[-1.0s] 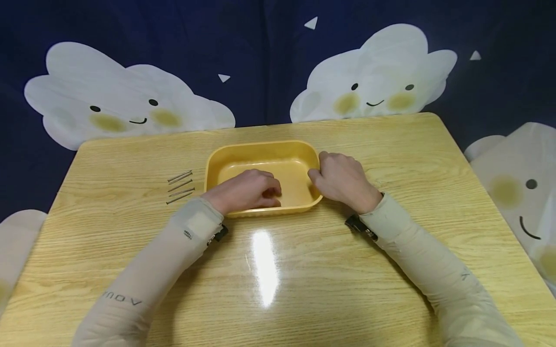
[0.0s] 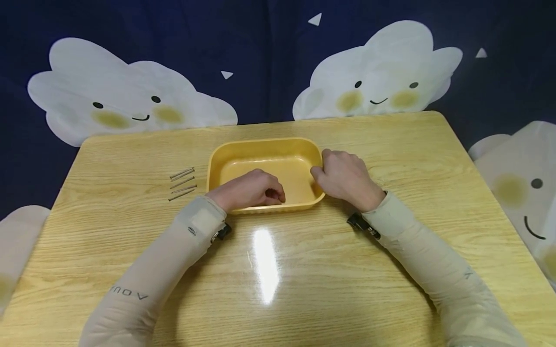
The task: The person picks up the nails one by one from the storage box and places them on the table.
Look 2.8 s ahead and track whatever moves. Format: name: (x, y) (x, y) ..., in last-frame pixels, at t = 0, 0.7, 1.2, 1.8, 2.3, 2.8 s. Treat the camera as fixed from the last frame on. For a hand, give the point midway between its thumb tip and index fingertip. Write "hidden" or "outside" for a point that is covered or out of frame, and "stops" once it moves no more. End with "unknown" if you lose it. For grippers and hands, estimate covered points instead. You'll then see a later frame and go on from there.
left hand: (285, 204) (296, 202) (297, 203) (266, 204) (250, 205) (248, 204)

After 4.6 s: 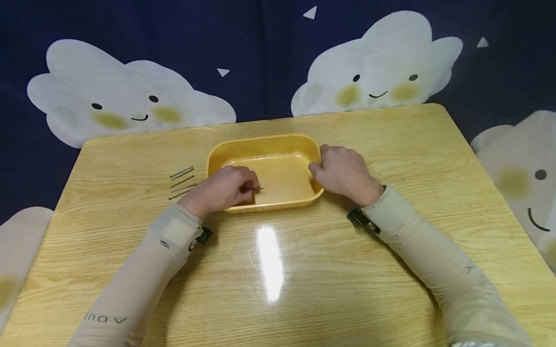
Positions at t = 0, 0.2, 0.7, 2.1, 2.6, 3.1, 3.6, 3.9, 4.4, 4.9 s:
thin dark metal nail: (255, 189) (255, 188) (254, 188) (242, 180) (234, 178) (224, 176) (210, 176) (197, 176) (187, 183) (183, 196)
left hand: (258, 193) (258, 192) (256, 191) (244, 184) (234, 181) (224, 179) (210, 178) (199, 177) (189, 184) (188, 197)

